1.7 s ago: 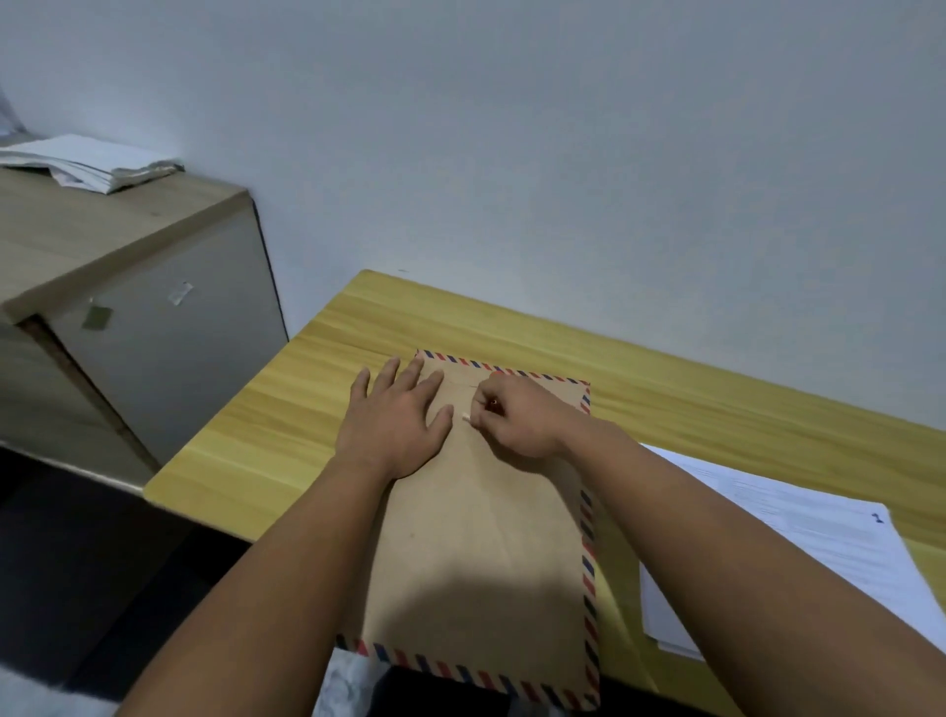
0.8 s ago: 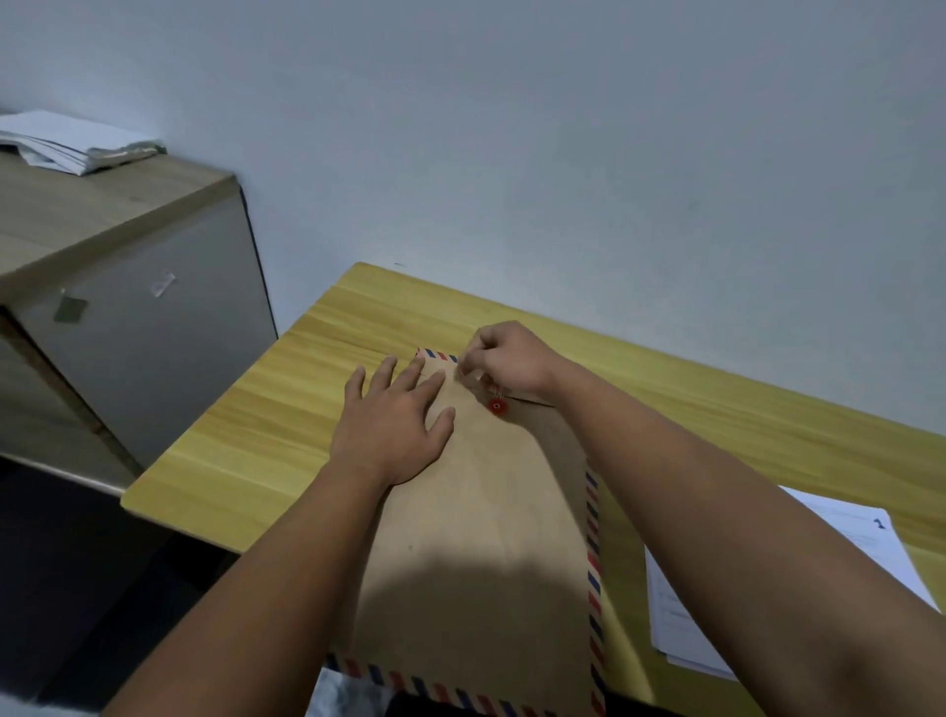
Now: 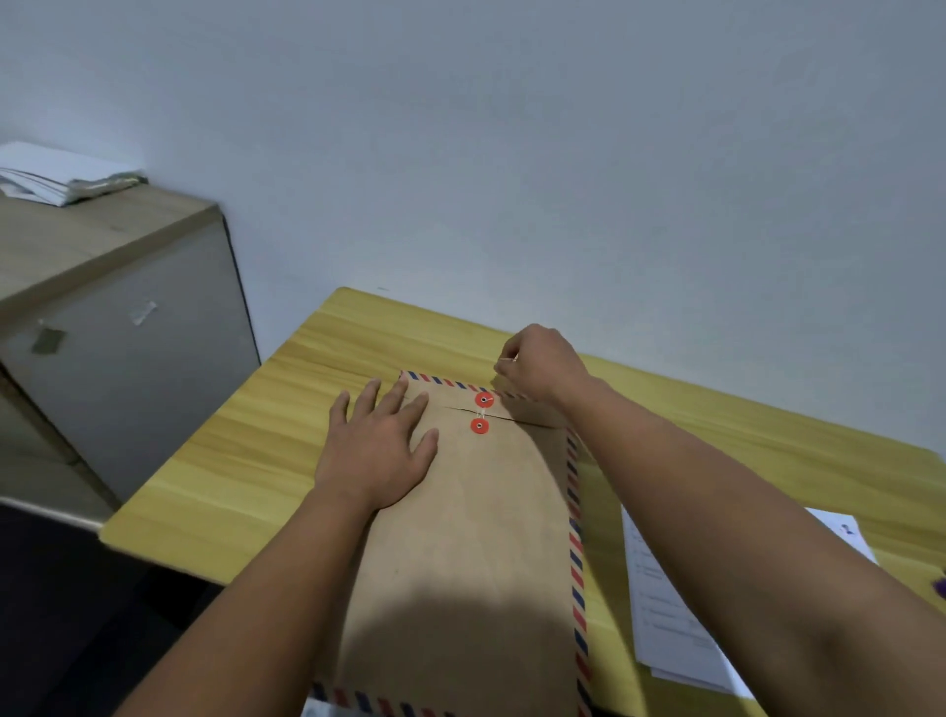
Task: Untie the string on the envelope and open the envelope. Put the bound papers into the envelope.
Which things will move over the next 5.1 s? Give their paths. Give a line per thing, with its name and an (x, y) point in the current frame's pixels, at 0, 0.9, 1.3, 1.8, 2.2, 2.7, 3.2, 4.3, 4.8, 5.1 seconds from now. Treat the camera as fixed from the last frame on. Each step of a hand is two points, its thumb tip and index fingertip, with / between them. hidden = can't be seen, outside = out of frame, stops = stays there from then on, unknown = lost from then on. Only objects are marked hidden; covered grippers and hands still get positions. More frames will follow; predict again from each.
brown string-tie envelope with striped border: (458, 538) (458, 539) (457, 539) (457, 540) (457, 539) (459, 538) (458, 535) (433, 423) (411, 440) (414, 439)
bound white printed papers: (739, 606) (739, 606) (739, 606) (739, 606) (739, 606) (739, 606) (739, 606) (938, 693) (928, 709) outside
left hand: (434, 429)/(423, 393) (433, 428)/(423, 392) (433, 429)/(423, 391) (432, 427)/(420, 390) (432, 427)/(421, 390) (433, 429)/(419, 398) (440, 430)/(427, 376) (573, 506)/(522, 474) (540, 492)/(504, 443) (546, 511)/(573, 453)
right hand: (507, 366)/(507, 376) (529, 385)/(527, 383) (472, 423)/(494, 412) (519, 396)/(527, 400) (483, 375)/(507, 387) (561, 384)/(578, 386) (492, 400)/(496, 396) (821, 586)/(893, 565) (806, 603)/(878, 602) (846, 587)/(873, 585)

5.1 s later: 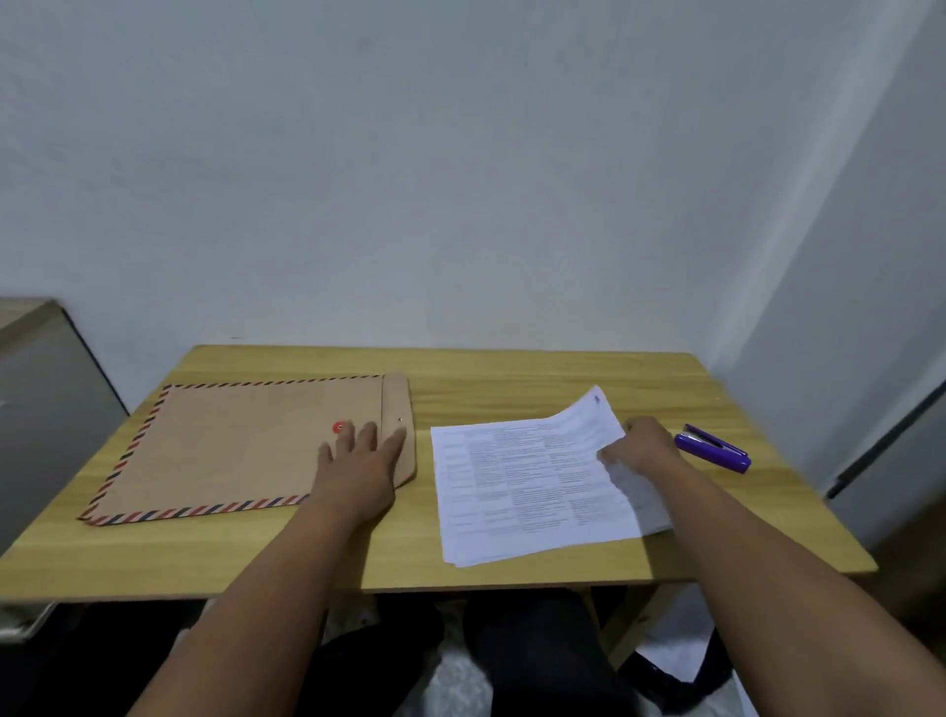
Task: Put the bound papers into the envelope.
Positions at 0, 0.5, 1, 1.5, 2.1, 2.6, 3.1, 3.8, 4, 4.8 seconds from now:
brown string-tie envelope with striped border: (254, 444) (258, 440) (252, 449) (257, 446) (257, 443) (273, 425) (270, 428) (292, 437) stops
bound white printed papers: (541, 480) (499, 341) (507, 424) (492, 415) (488, 415) (483, 414) (468, 415) (416, 428) (418, 433) (417, 443)
left hand: (381, 471)/(398, 422) (378, 474)/(390, 439) (407, 457)/(377, 429) (414, 457)/(391, 426) (406, 433)/(373, 438) (368, 443)/(363, 441) (367, 429)/(365, 441) (389, 422)/(389, 436) (393, 423)/(395, 436) (396, 449)/(401, 456)
right hand: (604, 458)/(620, 451) (575, 355)/(570, 340) (579, 417)/(572, 403) (568, 403)/(554, 387) (570, 393)/(558, 383) (554, 374)/(561, 330) (541, 369)/(539, 351) (475, 396)/(472, 378) (463, 408)/(457, 388) (449, 430)/(437, 407)

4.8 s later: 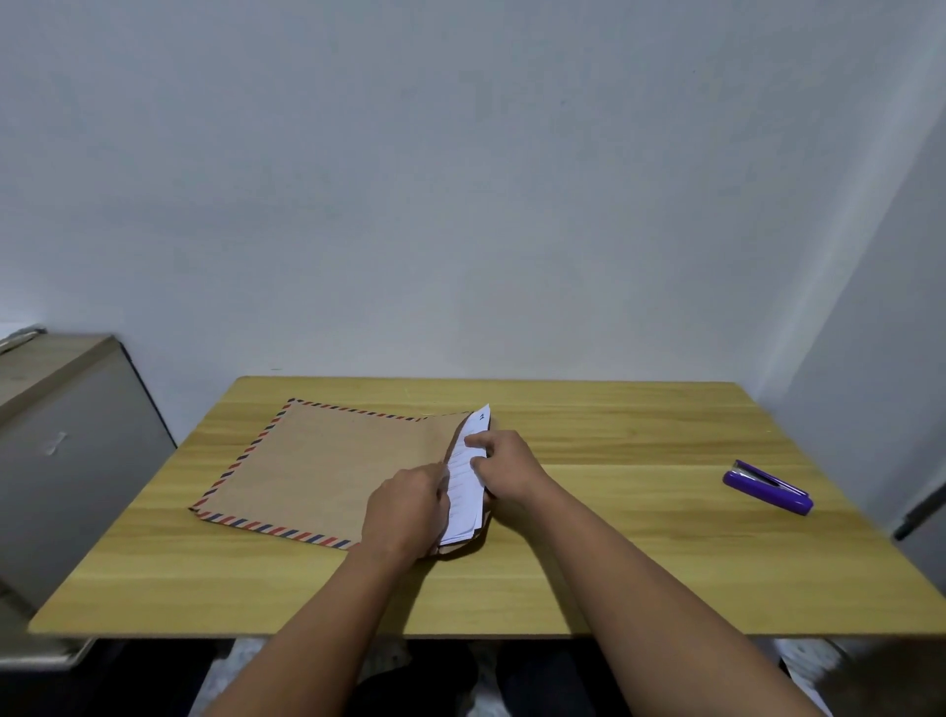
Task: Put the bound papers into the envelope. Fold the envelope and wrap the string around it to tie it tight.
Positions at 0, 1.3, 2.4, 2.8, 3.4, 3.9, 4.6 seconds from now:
brown string-tie envelope with striped border: (337, 472) (327, 463) (352, 480) (460, 524) (501, 533) stops
bound white printed papers: (460, 482) (440, 470) (455, 452) hidden hidden hidden hidden
left hand: (435, 484)/(440, 492) (415, 473)/(427, 470) (453, 475)/(456, 476) (461, 461)/(464, 437) (468, 484)/(453, 454) (467, 453)/(457, 422) (465, 452)/(454, 423)
right hand: (487, 464)/(474, 440) (462, 471)/(444, 450) (487, 480)/(502, 465) (573, 474)/(566, 468) (502, 447)/(506, 438) (504, 431)/(497, 430) (496, 430)/(503, 427)

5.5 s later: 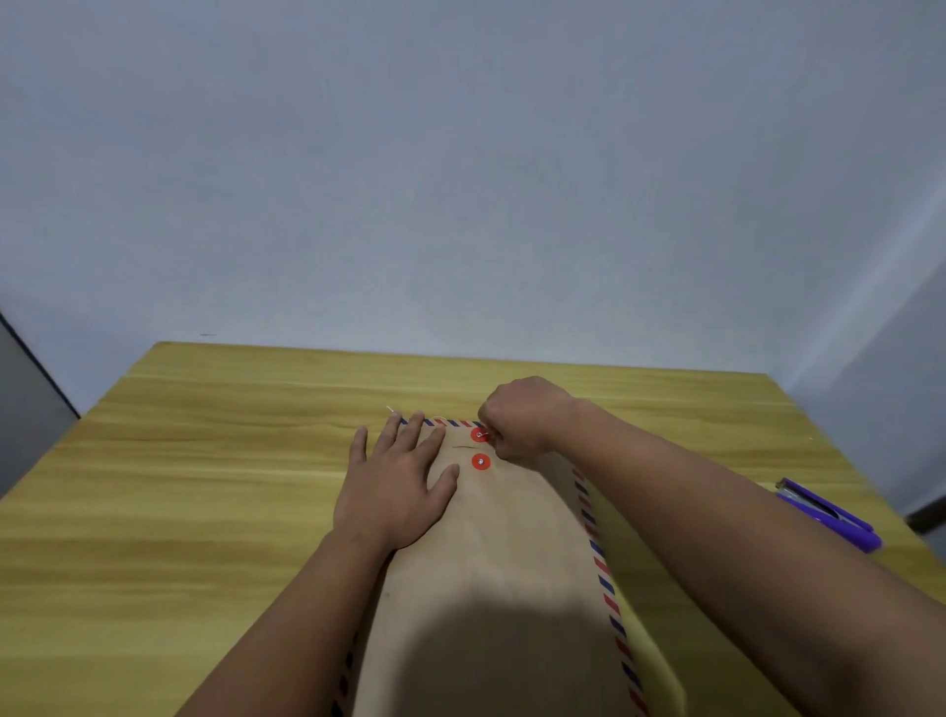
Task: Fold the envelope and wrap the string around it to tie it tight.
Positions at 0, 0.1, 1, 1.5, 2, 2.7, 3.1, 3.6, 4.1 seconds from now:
left hand: (454, 463)/(440, 422) (454, 464)/(440, 423) (453, 463)/(440, 419) (452, 464)/(438, 420) (448, 460)/(436, 420) (450, 463)/(438, 419) (470, 488)/(441, 421) stops
right hand: (500, 435)/(508, 432) (496, 443)/(506, 432) (564, 393)/(573, 401) (582, 323)/(617, 340) (528, 439)/(528, 450) (495, 473)/(504, 479) (471, 458)/(471, 469) (464, 427)/(470, 438) (499, 421)/(505, 425)

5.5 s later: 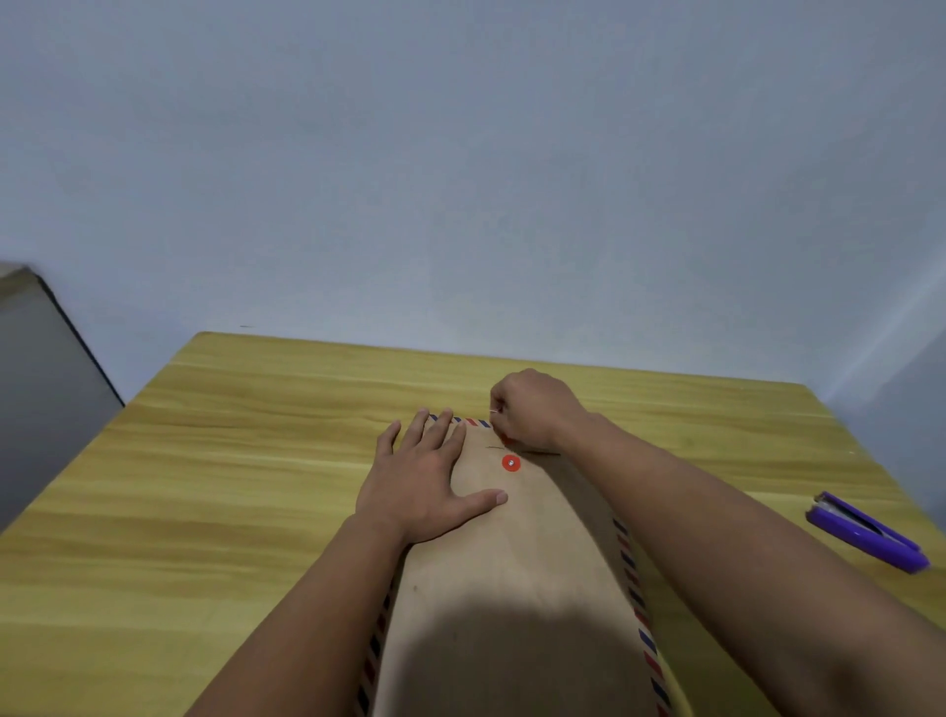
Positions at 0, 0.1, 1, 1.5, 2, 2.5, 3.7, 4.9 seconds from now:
left hand: (503, 490)/(464, 419) (503, 490)/(464, 419) (506, 490)/(464, 419) (510, 499)/(464, 418) (509, 497)/(464, 417) (501, 490)/(486, 428) (503, 493)/(476, 420) (504, 491)/(473, 421)
right hand: (499, 412)/(501, 420) (488, 420)/(490, 426) (522, 496)/(525, 496) (498, 421)/(497, 428) (546, 467)/(554, 487) (556, 472)/(562, 484) (484, 444)/(487, 450) (536, 418)/(546, 431)

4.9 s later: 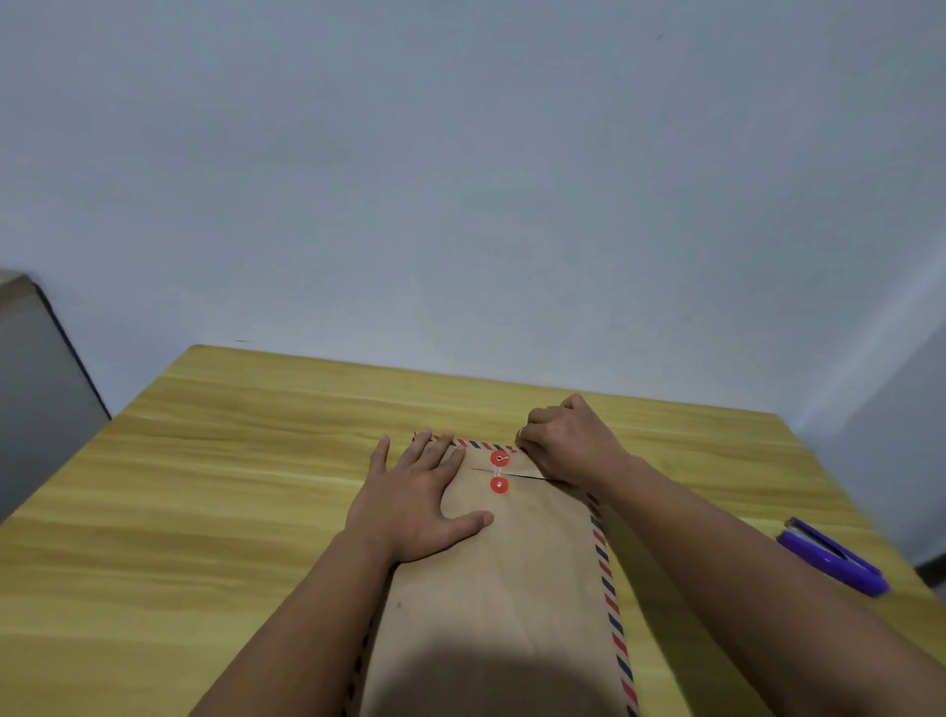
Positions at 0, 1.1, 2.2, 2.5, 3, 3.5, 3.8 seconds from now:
brown string-tie envelope with striped border: (495, 591) (497, 596) (495, 584) (496, 581) (512, 594) (563, 568) (559, 434)
left hand: (490, 509)/(462, 440) (473, 492)/(456, 439) (475, 495)/(457, 438) (477, 494)/(459, 439) (475, 489)/(438, 445) (669, 493)/(646, 449) (527, 384)/(547, 368)
right hand: (522, 439)/(531, 452) (486, 490)/(497, 504) (522, 442)/(525, 448) (577, 470)/(590, 482) (588, 536)/(614, 537) (639, 408)/(642, 415) (676, 346)/(696, 345)

